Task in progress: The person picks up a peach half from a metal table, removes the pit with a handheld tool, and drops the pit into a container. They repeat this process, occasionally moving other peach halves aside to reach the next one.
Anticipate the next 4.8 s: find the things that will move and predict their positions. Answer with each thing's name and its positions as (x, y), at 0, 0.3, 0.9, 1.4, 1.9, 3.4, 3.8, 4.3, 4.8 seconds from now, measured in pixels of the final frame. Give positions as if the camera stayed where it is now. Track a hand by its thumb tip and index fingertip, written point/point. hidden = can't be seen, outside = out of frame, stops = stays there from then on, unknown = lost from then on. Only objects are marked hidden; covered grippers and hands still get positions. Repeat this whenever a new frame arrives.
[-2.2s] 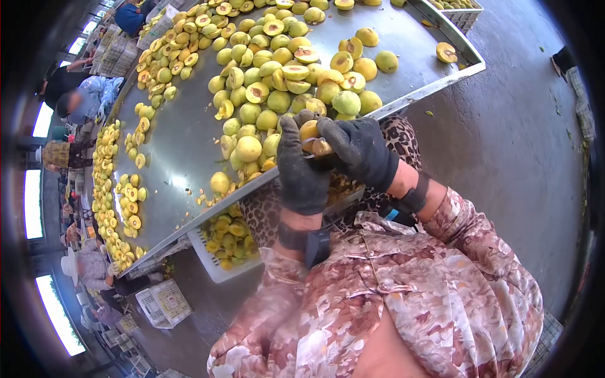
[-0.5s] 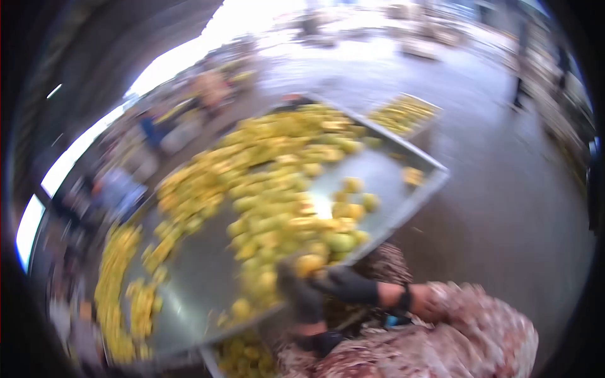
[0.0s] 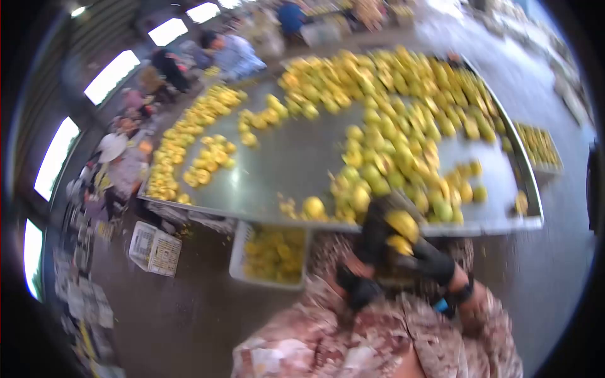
wooden-handled loop pitting tool: hidden hidden hidden hidden (418, 239) (416, 234) (411, 248) (406, 262) (420, 240)
yellow peach half: (402, 224) (292, 233) hidden hidden hidden hidden hidden hidden hidden
yellow peach half: hidden hidden hidden (443, 220) (413, 220) (432, 223) (321, 212) hidden hidden
yellow-green peach half: hidden hidden hidden hidden hidden hidden hidden (354, 149) (261, 202)
left hand: (415, 223)/(414, 223) (285, 203)/(287, 206) (389, 168)/(397, 149) (444, 231)/(447, 205) (404, 213)/(413, 202) (426, 209)/(429, 204) (299, 194)/(322, 199) (362, 162)/(352, 149) (272, 200)/(265, 199)
right hand: (393, 268)/(383, 245) (399, 273)/(400, 268) (400, 254)/(398, 245) (435, 208)/(429, 215) (412, 248)/(410, 247) (413, 237)/(407, 223) (391, 267)/(385, 250) (406, 271)/(409, 264) (416, 241)/(412, 237)

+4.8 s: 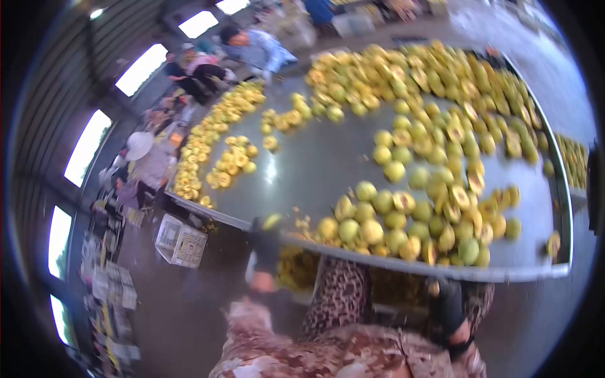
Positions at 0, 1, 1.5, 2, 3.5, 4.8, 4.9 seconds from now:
wooden-handled loop pitting tool: (433, 286) (417, 263) (422, 277) (415, 304) (431, 257) (409, 278) (405, 286)
yellow peach half: hidden (411, 241) (421, 269) (433, 307) hidden hidden hidden
left hand: (283, 221)/(276, 219) (395, 236)/(412, 220) (413, 267)/(426, 250) (439, 284)/(438, 298) (400, 264)/(419, 258) (391, 251)/(411, 258) (390, 257)/(409, 263)
right hand: (429, 287)/(425, 282) (414, 277)/(421, 276) (416, 286)/(419, 277) (415, 312)/(408, 298) (420, 273)/(422, 259) (390, 287)/(394, 275) (388, 291)/(392, 280)

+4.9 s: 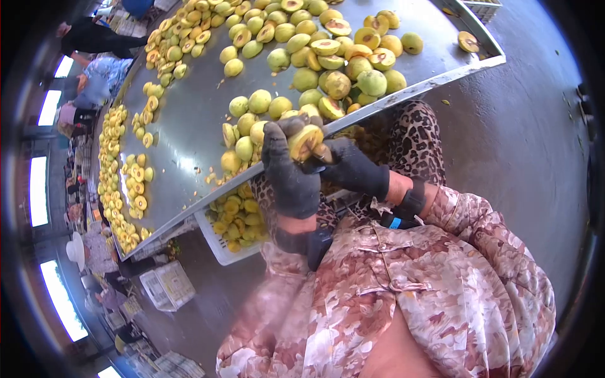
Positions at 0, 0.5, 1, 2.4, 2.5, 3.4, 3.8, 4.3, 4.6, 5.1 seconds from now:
wooden-handled loop pitting tool: (321, 151) (338, 179) (338, 164) (315, 148) (314, 144) (311, 184) (309, 204) (353, 134) (313, 132) (322, 128)
yellow peach half: (305, 143) (342, 164) hidden hidden hidden hidden hidden hidden hidden hidden
yellow peach half: (259, 131) (259, 131) (259, 131) (298, 138) (298, 134) (237, 185) (220, 201) hidden hidden hidden
yellow-green peach half: (260, 101) (260, 101) (260, 101) (260, 101) (260, 101) (260, 101) (260, 101) (257, 80) (289, 123) (303, 120)
left hand: (268, 131)/(297, 125) (331, 146)/(344, 153) (223, 178)/(218, 171) (262, 132)/(291, 124) (277, 129)/(291, 122) (335, 157)/(326, 155) (190, 199)/(208, 187) (261, 86)/(258, 71) (260, 119)/(282, 104) (276, 132)/(293, 107)
right hand: (306, 168)/(303, 156) (326, 204)/(305, 181) (339, 182)/(340, 178) (302, 159)/(298, 152) (303, 160)/(298, 152) (311, 190)/(296, 169) (328, 204)/(316, 194) (344, 143)/(349, 141) (312, 146)/(322, 147) (317, 146)/(313, 149)

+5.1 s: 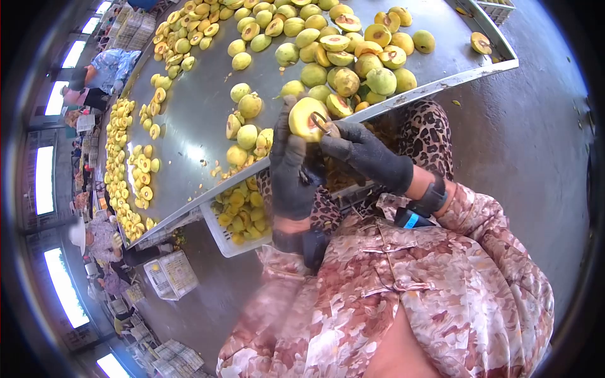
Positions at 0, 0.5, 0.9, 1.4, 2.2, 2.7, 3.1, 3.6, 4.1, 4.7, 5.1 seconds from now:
wooden-handled loop pitting tool: (328, 128) (324, 148) (318, 168) (313, 146) (330, 141) (343, 150) (352, 156) (361, 162) (330, 123) (351, 143) (352, 141)
yellow-green peach half: (308, 119) (289, 140) (280, 141) (272, 141) (296, 148) (487, 223) (260, 180) hidden hidden hidden hidden
yellow-green peach half: (293, 91) (293, 91) (293, 91) (293, 91) (293, 91) (293, 91) (293, 91) (292, 89) (316, 112) (350, 130) (244, 188)
left hand: (280, 131)/(299, 105) (265, 134)/(303, 115) (263, 127)/(303, 121) (255, 133)/(293, 120) (271, 115)/(305, 108) (375, 151)/(361, 117) (208, 163)/(233, 152) (295, 93)/(298, 79) (285, 115)/(306, 95) (324, 109)/(354, 114) (217, 183)/(234, 182)
right hand: (322, 146)/(318, 148) (323, 165)/(324, 151) (317, 181)/(324, 172) (309, 162)/(317, 151) (321, 157)/(311, 141) (345, 190)/(334, 164) (331, 203)/(320, 178) (358, 171)/(369, 168) (327, 137)/(319, 132) (347, 165)/(333, 158) (369, 179)/(372, 172)

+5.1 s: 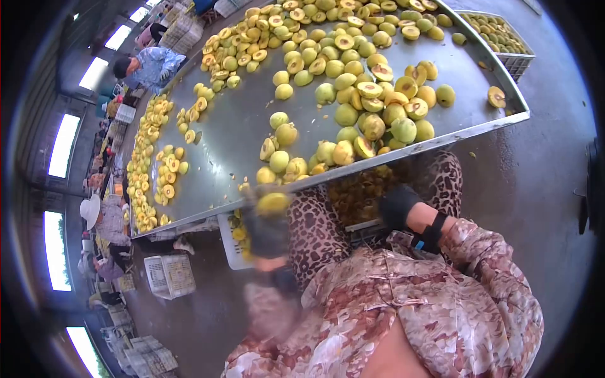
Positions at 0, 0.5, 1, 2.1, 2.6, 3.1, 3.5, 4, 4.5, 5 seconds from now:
wooden-handled loop pitting tool: (372, 179) (372, 178) hidden (359, 171) (374, 184) (372, 187) (364, 194) (377, 181) (379, 180) (370, 188)
brown-speckled peach half: (286, 134) (293, 120) (374, 163) (350, 158) (370, 170) (370, 173) (247, 204) hidden hidden hidden
yellow peach half: (268, 148) (268, 148) (268, 148) (268, 148) (268, 148) (268, 148) (268, 148) (304, 152) (361, 160) (325, 160)
peach pit with yellow flesh: hidden hidden hidden hidden hidden hidden (352, 197) (370, 175) (372, 170) hidden
left hand: (250, 194)/(265, 196) (299, 129)/(292, 107) (377, 152)/(369, 127) (324, 145)/(346, 146) (351, 146)/(365, 154) (356, 148)/(367, 158) (223, 194)/(233, 189) (284, 118)/(281, 119) (348, 164)/(357, 147) (298, 157)/(321, 142)
right hand: (382, 216)/(385, 210) (363, 190)/(364, 191) (360, 175)/(371, 163) (352, 181)/(347, 170) (363, 191)/(358, 200) (366, 198)/(356, 197) (361, 206)/(362, 199) (378, 192)/(378, 188) (373, 188)/(373, 186) (373, 201)/(370, 194)

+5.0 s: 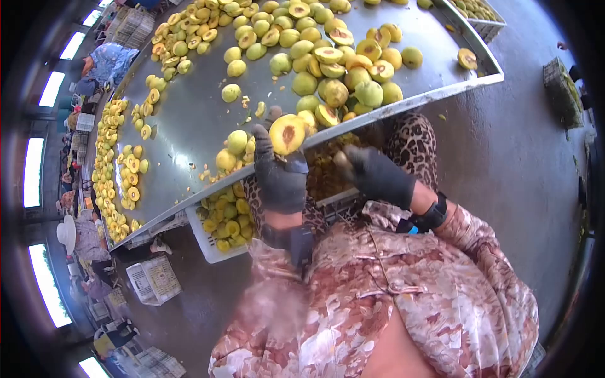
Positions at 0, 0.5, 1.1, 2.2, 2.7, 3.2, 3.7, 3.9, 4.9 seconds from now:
wooden-handled loop pitting tool: (340, 159) (327, 146) (332, 161) (381, 32) (389, 66) (396, 26) (386, 16) (353, 64) (328, 114)
yellow peach half: (286, 134) (314, 133) (339, 141) hidden hidden hidden hidden hidden hidden
orange peach half: (358, 63) (358, 63) (358, 63) (368, 50) (259, 124) hidden hidden hidden hidden
golden peach half: (369, 50) (369, 50) (369, 50) (369, 50) (369, 50) (369, 50) (368, 41) (341, 86) (314, 110)
left hand: (256, 134)/(279, 114) (281, 122)/(306, 114) (291, 130)/(327, 132) (319, 35)/(326, 36) (281, 134)/(266, 122) (237, 91)/(235, 79) (320, 47)/(340, 48) (321, 74)/(345, 65) (285, 101)/(300, 83)
right hand: (345, 173)/(340, 165) (322, 160)/(317, 145) (326, 181)/(314, 171) (373, 45)/(370, 49) (375, 76)/(376, 80) (394, 37)/(395, 28) (372, 38)/(370, 27) (343, 81)/(344, 66) (326, 125)/(321, 110)

